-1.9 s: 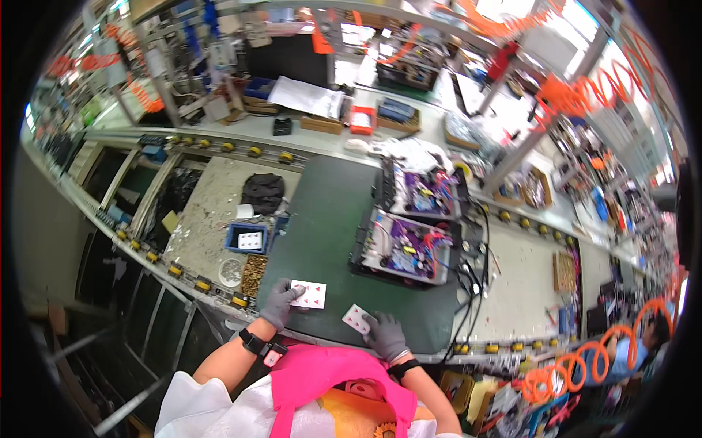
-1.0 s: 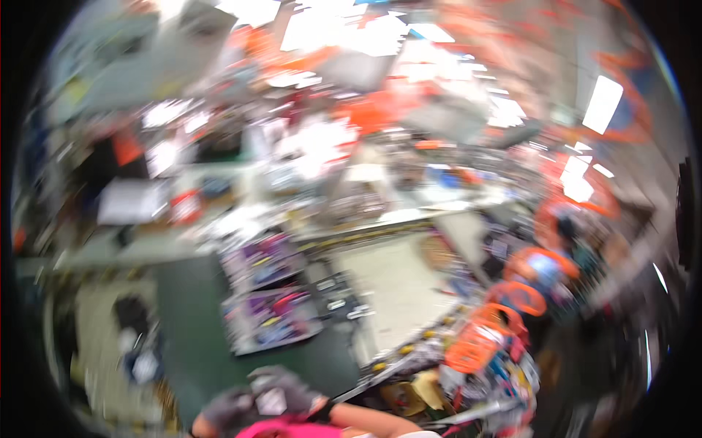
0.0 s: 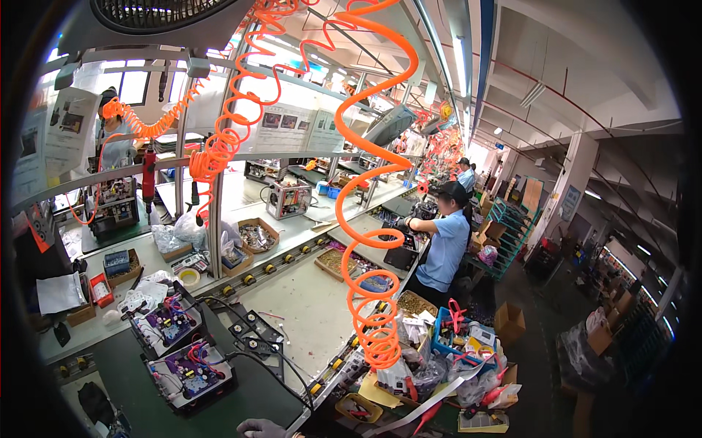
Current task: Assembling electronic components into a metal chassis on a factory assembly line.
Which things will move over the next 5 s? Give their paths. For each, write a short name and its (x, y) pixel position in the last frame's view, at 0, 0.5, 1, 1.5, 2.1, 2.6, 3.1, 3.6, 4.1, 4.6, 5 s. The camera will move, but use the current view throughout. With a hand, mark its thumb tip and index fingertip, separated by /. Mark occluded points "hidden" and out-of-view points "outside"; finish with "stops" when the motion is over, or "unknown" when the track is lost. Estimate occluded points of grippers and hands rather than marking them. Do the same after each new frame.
white playing card: hidden hidden hidden (225, 429) (249, 423) (255, 425) (261, 424) (260, 381) (243, 384) (242, 381) (243, 391)
left hand: outside outside outside (219, 427)/(218, 426) (245, 426)/(245, 420) (249, 426)/(251, 425) (258, 428)/(256, 422) (250, 385)/(251, 383) (245, 392)/(243, 384) (242, 388)/(239, 386) (247, 399)/(244, 389)
right hand: (247, 433)/(240, 429) (247, 436)/(240, 432) (245, 437)/(237, 433) outside/(224, 423) (256, 429)/(253, 428) (264, 428)/(263, 427) (270, 428)/(271, 424) (270, 386)/(268, 378) (265, 387)/(261, 380) (262, 392)/(253, 380) (255, 391)/(246, 382)

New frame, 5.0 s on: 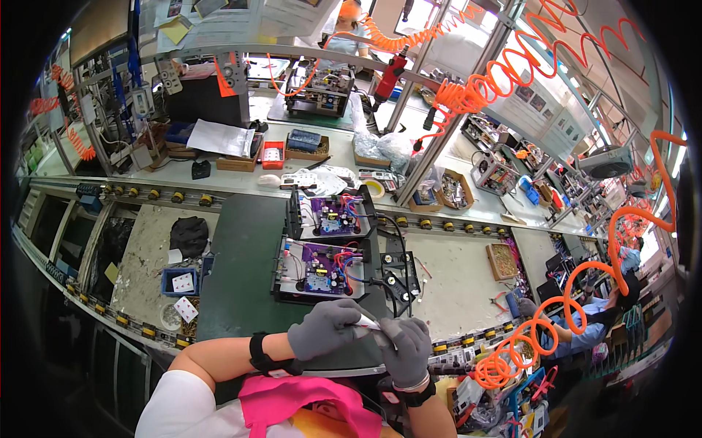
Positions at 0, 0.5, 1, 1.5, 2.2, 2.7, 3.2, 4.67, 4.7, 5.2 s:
white playing card: (369, 324) (359, 321) (362, 325) (366, 322) (365, 331) (355, 328) (319, 324) (287, 333) stops
left hand: (364, 332)/(370, 322) (356, 332)/(359, 326) (358, 334)/(361, 326) (365, 331)/(365, 326) (358, 338)/(364, 327) (353, 343)/(352, 331) (318, 343)/(320, 329) (284, 335)/(285, 333) stops
right hand: (380, 332)/(384, 321) (373, 331)/(378, 320) (372, 336)/(375, 315) (378, 335)/(382, 323) (364, 331)/(372, 305) (351, 334)/(359, 310) (317, 325)/(312, 308) (344, 201)/(345, 191) (345, 200)/(345, 190) (355, 188)/(366, 172)

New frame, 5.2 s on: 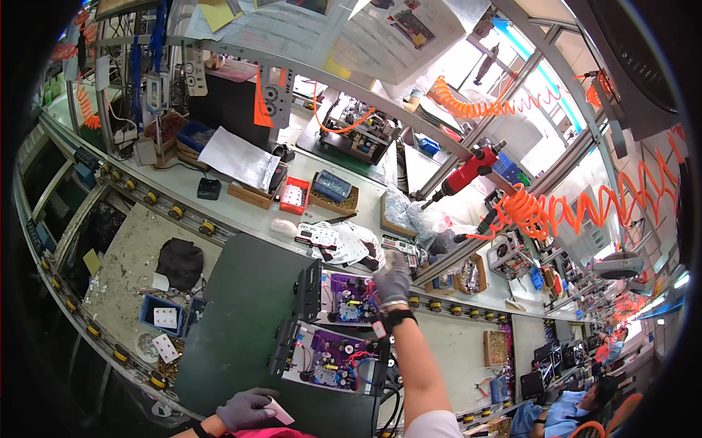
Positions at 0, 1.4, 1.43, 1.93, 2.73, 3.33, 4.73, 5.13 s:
white playing card: (279, 412) (296, 432) (301, 435) outside outside outside hidden hidden
metal chassis with purple circuit board: (329, 359) (329, 359) (329, 359) (329, 359) (329, 359) (329, 359) (322, 360) (273, 387)
left hand: (275, 413)/(275, 408) (287, 435)/(294, 428) (290, 436)/(297, 429) outside outside outside (274, 370)/(268, 344) (236, 410)/(220, 385)
right hand: (378, 269)/(395, 252) (310, 424)/(312, 413) (309, 428)/(310, 417) outside outside (309, 426)/(304, 421) (377, 382)/(403, 364) (363, 370)/(364, 356)

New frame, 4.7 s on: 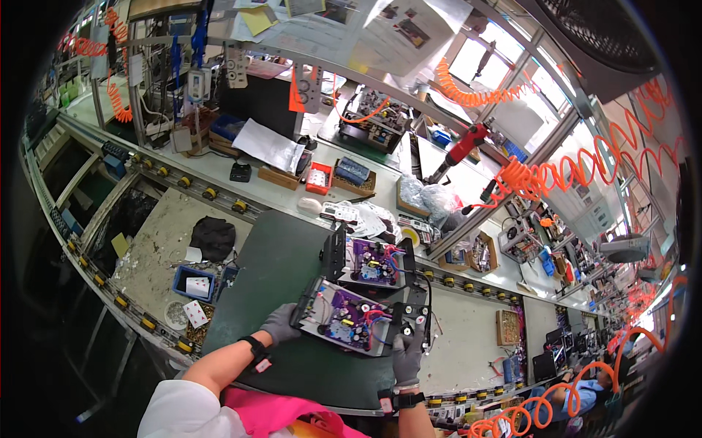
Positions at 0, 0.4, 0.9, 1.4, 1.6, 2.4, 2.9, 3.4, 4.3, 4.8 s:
metal chassis with purple circuit board: (347, 319) (298, 350) (292, 356) (285, 359) (290, 348) (269, 284) (303, 302) stops
metal chassis with purple circuit board: (370, 262) (370, 262) (370, 262) (370, 262) (371, 265) (365, 308) stops
long strip of sticker labels: outside outside outside outside outside outside outside outside outside (341, 418)
left hand: (300, 333)/(296, 308) (260, 373)/(247, 350) (255, 371)/(247, 351) (248, 370)/(244, 354) (249, 353)/(245, 340) (237, 262)/(240, 245) (277, 313)/(274, 295) (367, 414)/(370, 401) (398, 428)/(405, 423) (304, 388)/(310, 366)
right hand: (396, 339)/(421, 322) (383, 330)/(385, 318) (366, 294)/(365, 295) (411, 291)/(420, 276) (411, 295)/(416, 287) (390, 421)/(395, 416) outside outside outside/(382, 427) outside

